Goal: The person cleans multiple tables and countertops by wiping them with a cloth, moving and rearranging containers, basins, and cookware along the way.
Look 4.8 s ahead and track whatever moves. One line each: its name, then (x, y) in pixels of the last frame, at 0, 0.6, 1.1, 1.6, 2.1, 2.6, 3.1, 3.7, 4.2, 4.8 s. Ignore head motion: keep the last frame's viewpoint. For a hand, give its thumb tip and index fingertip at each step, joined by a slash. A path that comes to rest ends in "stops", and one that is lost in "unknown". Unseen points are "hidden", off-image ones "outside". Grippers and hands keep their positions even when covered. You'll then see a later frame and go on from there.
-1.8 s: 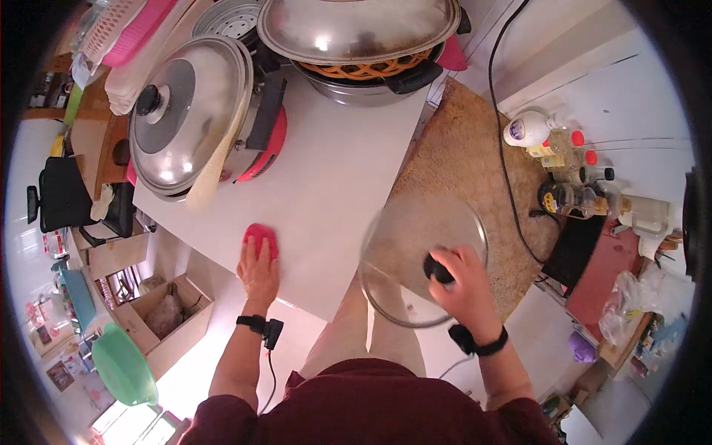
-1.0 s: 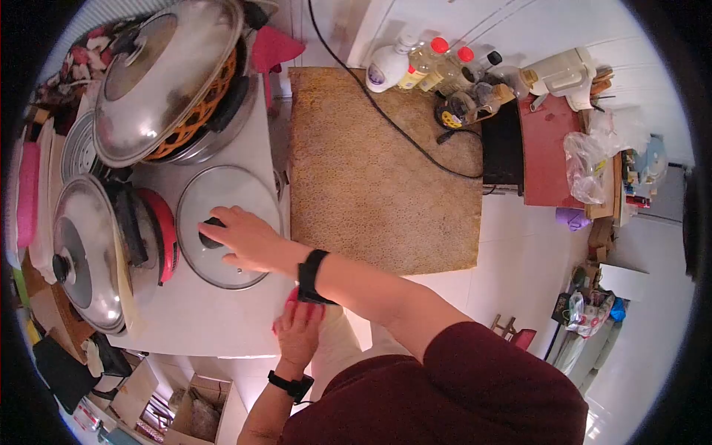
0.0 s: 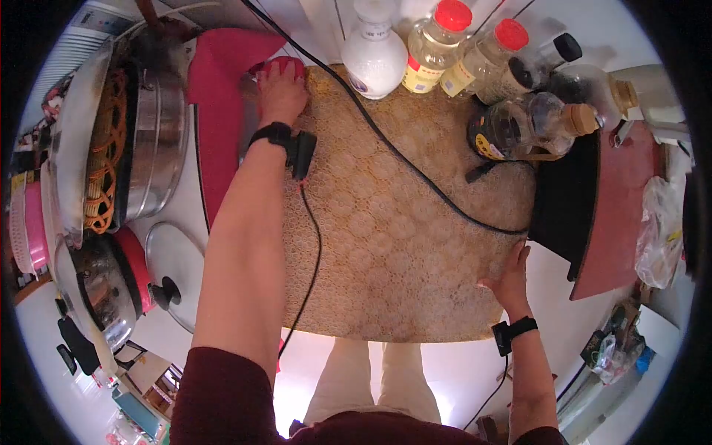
pink-red cleaning cloth: (280, 71) (401, 313) (452, 259) (494, 326) (388, 282) (260, 289) (360, 390) (292, 411) (182, 347) (138, 340)
left hand: (298, 87)/(291, 69) (397, 339)/(414, 328) (455, 286)/(466, 270) (490, 338)/(499, 332) (392, 303)/(392, 288) (288, 300)/(282, 284) (352, 400)/(360, 395) (294, 415)/(296, 413) (198, 358)/(191, 350) (146, 347)/(142, 340)
right hand: (482, 283)/(524, 242) (478, 282)/(522, 242) (486, 282)/(522, 245) (490, 368)/(498, 357) (485, 366)/(489, 358) (495, 376)/(498, 370) (478, 376)/(481, 368) (392, 431)/(397, 421) (300, 405)/(300, 386) (244, 398)/(228, 378)

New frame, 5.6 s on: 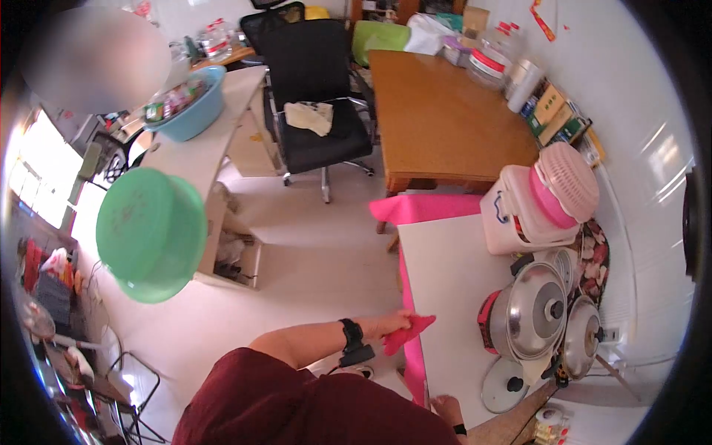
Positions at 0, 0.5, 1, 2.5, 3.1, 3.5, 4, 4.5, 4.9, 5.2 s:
pink-red cleaning cloth: (408, 330) (379, 340) (254, 281) (189, 255) (191, 238) (190, 221) (252, 189) (333, 148) (345, 131) (350, 141)
large green plastic basin: (151, 234) (151, 234) (151, 234) (145, 229) (139, 215) (136, 206) (188, 150) (285, 88) (311, 78) (319, 88)
left hand: (409, 331)/(421, 326) (373, 351)/(373, 322) (130, 314)/(146, 309) (130, 297)/(136, 293) (124, 283)/(131, 278) (119, 269)/(125, 265) (163, 230)/(160, 226) (226, 134)/(234, 137) (265, 110)/(270, 115) (277, 120)/(281, 127)
right hand: (430, 405)/(435, 404) (398, 335)/(389, 324) (254, 245)/(250, 252) (172, 226)/(178, 225) (176, 214)/(179, 212) (177, 193)/(177, 198) (234, 160)/(240, 161) (331, 122)/(332, 127) (347, 112)/(348, 118) (353, 125)/(354, 131)

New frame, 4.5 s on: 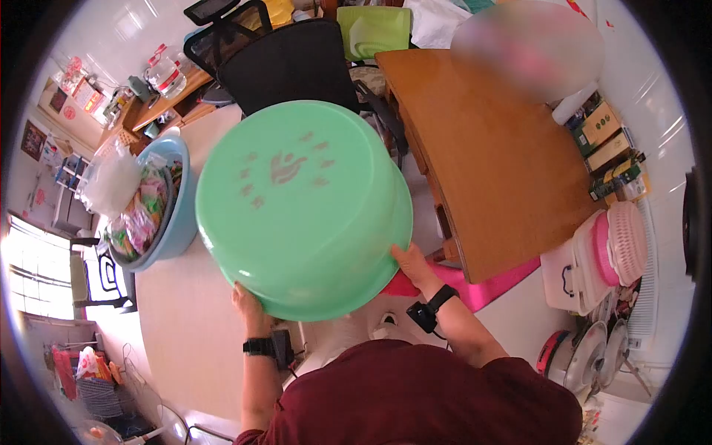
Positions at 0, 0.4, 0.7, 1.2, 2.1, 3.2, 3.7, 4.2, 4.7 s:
pink-red cleaning cloth: (402, 285) (389, 213) (387, 204) (387, 229) (385, 224) (208, 187) (259, 170) (395, 134) (401, 106)
large green plastic basin: (304, 209) (326, 154) (334, 156) (339, 175) (342, 188) stops
blue basin filled with snack bags and a clear bowl: (150, 205) (150, 205) (150, 205) (150, 205) (150, 205) (161, 205) (195, 178) (309, 138) (314, 108)
left hand: (234, 280)/(245, 274) (262, 193)/(272, 194) (280, 189)/(287, 196) (293, 206)/(298, 215) (303, 217)/(311, 227) (112, 247)/(125, 242) (123, 220)/(132, 216) (237, 146)/(240, 152) (257, 120)/(260, 134)
right hand: (390, 244)/(385, 238) (384, 180)/(382, 181) (383, 178)/(383, 181) (386, 200)/(387, 208) (374, 206)/(374, 212) (187, 175)/(192, 169) (239, 152)/(251, 145) (374, 114)/(379, 112) (384, 89)/(391, 85)

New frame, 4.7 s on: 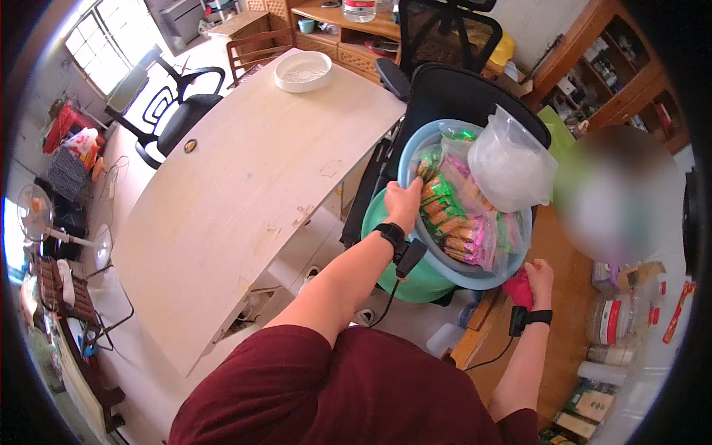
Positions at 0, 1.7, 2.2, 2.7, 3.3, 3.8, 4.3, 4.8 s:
pink-red cleaning cloth: (518, 288) hidden hidden hidden outside outside outside outside
white round slotted colander: (303, 71) hidden hidden hidden outside outside outside outside

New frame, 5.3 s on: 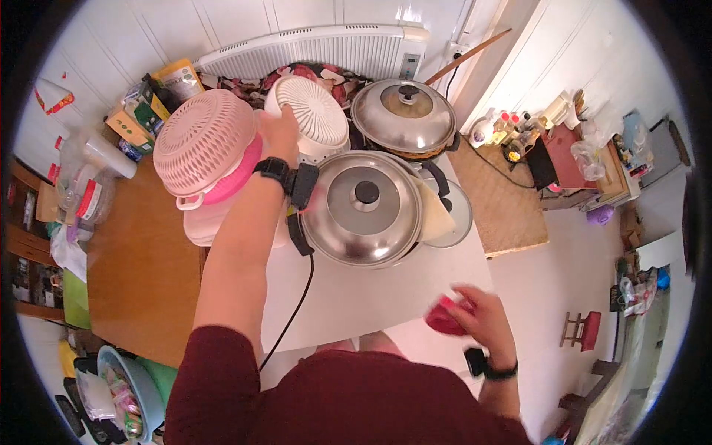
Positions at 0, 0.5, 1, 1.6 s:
pink-red cleaning cloth: (446, 318) (486, 383) (444, 338) outside
white round slotted colander: (308, 115) (314, 132) stops
left hand: (285, 108)/(270, 111) (296, 135)/(270, 131) (283, 260)/(279, 246) outside/(272, 438)
right hand: (451, 309)/(456, 291) (500, 370)/(508, 356) (453, 321)/(450, 308) outside

